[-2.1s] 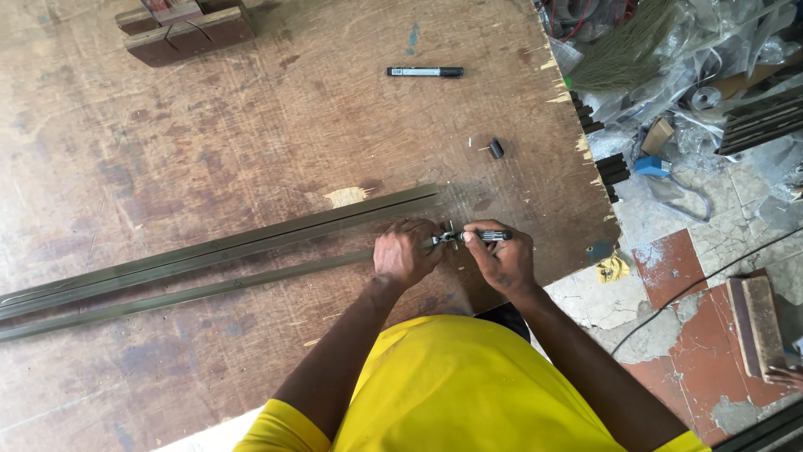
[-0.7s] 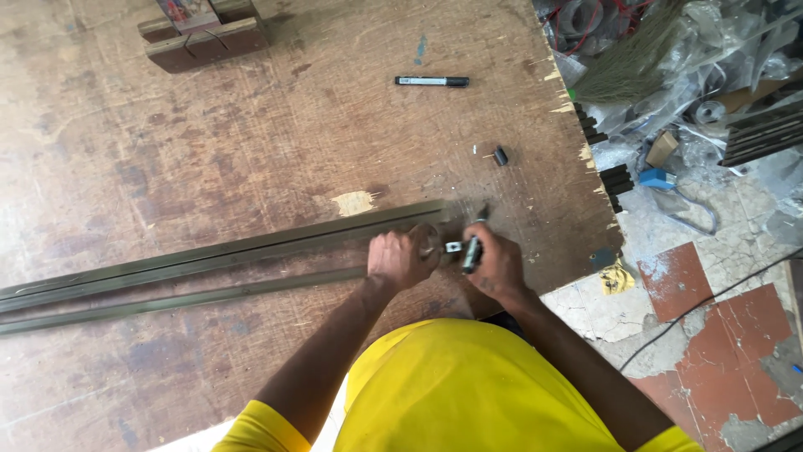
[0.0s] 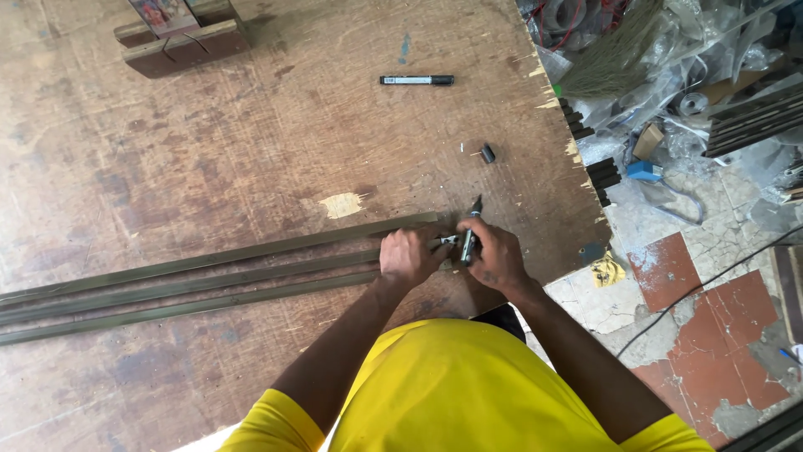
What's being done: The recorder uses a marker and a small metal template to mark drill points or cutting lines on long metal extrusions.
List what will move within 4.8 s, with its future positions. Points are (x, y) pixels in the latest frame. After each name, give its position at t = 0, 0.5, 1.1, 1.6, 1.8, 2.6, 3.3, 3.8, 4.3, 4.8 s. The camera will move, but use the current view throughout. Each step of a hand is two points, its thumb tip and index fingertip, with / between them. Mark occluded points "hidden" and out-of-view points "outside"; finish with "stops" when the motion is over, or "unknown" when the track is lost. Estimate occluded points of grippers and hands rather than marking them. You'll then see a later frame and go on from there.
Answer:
uncapped black marker: (472, 234) (487, 241) (490, 235) (471, 239) (474, 245) (442, 217) (454, 218) (456, 206) (467, 212) (466, 207)
small metal template: (445, 241) (447, 241) (448, 241) (441, 242) (440, 243) (423, 220) (421, 221) (423, 220) (444, 210) (445, 209)
long olive metal extrusion: (218, 259) (218, 259) (218, 259) (218, 259) (218, 259) (207, 263) (205, 260) (202, 261) (211, 244) (214, 237)
left hand: (450, 249)/(443, 230) (448, 256)/(445, 236) (449, 254)/(443, 235) (443, 254)/(441, 233) (442, 252)/(440, 234) (426, 228)/(421, 210) (420, 231)/(416, 212) (421, 234)/(414, 213) (401, 223)/(394, 191) (394, 224)/(405, 205)
right hand: (462, 246)/(463, 226) (470, 238)/(473, 230) (468, 235)/(474, 231) (454, 243)/(460, 231) (458, 247)/(457, 236) (436, 226)/(436, 205) (437, 219)/(440, 210) (438, 216)/(441, 211) (456, 215)/(458, 201) (457, 212)/(458, 194)

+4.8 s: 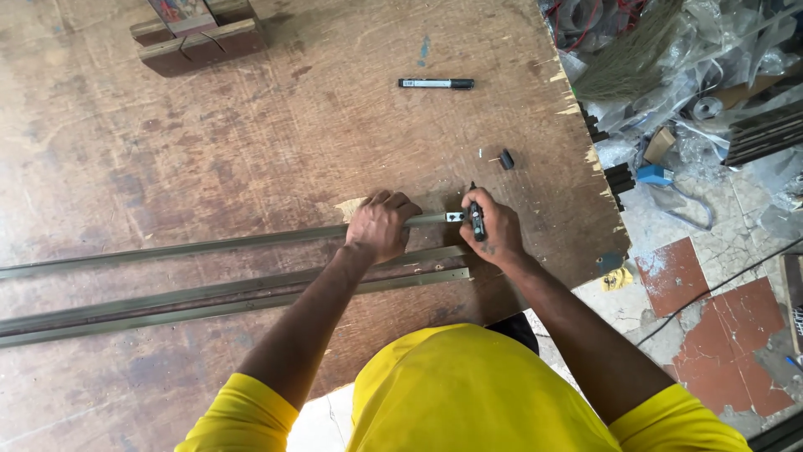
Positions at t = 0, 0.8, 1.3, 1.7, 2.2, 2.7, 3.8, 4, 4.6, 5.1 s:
uncapped black marker: (477, 216) (489, 218) (463, 220) (484, 206) (452, 215) (528, 221) (507, 230) (524, 234) (489, 236) (486, 240)
small metal template: (455, 217) (437, 223) (435, 223) (436, 222) (431, 215) (505, 219) (470, 235) stops
long olive metal extrusion: (230, 291) (230, 291) (230, 291) (230, 291) (230, 291) (227, 276) (233, 273) stops
left hand: (404, 231)/(416, 213) (450, 241)/(442, 203) (440, 234)/(438, 203) (437, 238)/(438, 202) (428, 226)/(430, 195) (429, 252)/(421, 231) (477, 252)/(471, 214) (479, 253)/(473, 217) (465, 250)/(468, 222) (455, 247)/(459, 217)
right hand: (468, 221)/(469, 202) (464, 216)/(466, 208) (450, 226)/(448, 214) (460, 204)/(464, 196) (446, 224)/(446, 201) (508, 227)/(520, 210) (491, 226)/(489, 211) (496, 229)/(495, 222) (477, 243)/(476, 230) (481, 240)/(485, 222)

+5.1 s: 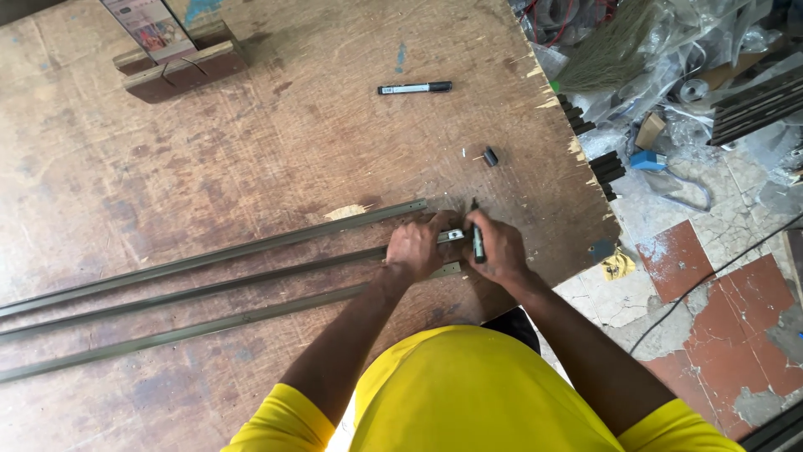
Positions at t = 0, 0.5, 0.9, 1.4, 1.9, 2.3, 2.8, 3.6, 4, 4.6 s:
uncapped black marker: (477, 236) (516, 243) (500, 252) (503, 257) (477, 266) (480, 258) (513, 231) (442, 233) (426, 236) (429, 141)
small metal template: (454, 235) (493, 240) (477, 251) (451, 264) (448, 264) (450, 262) (496, 228) (489, 229) stops
long olive metal extrusion: (231, 321) (231, 310) (235, 303) (233, 310) (232, 306) (229, 304) (224, 298) (154, 310) (234, 327) (181, 253)
long olive metal extrusion: (226, 288) (230, 275) (230, 275) (230, 275) (230, 275) (230, 275) (221, 279) (150, 301) (226, 316) (171, 244)
long olive metal extrusion: (217, 255) (217, 255) (217, 255) (217, 255) (217, 255) (217, 255) (217, 255) (147, 291) (165, 320) (164, 233)
left hand: (445, 245)/(447, 215) (428, 277)/(419, 241) (420, 270)/(427, 256) (462, 277)/(458, 241) (460, 277)/(456, 245) (451, 274)/(456, 243) (404, 241)/(401, 190) (262, 287)/(252, 242) (307, 268)/(312, 250) (132, 280)/(103, 239)
right hand: (471, 237)/(474, 219) (502, 245)/(507, 230) (488, 258)/(491, 241) (482, 257)/(479, 244) (465, 268)/(467, 256) (463, 258)/(471, 252) (493, 238)/(505, 221) (413, 252)/(428, 213) (435, 258)/(405, 228) (410, 168)/(390, 131)

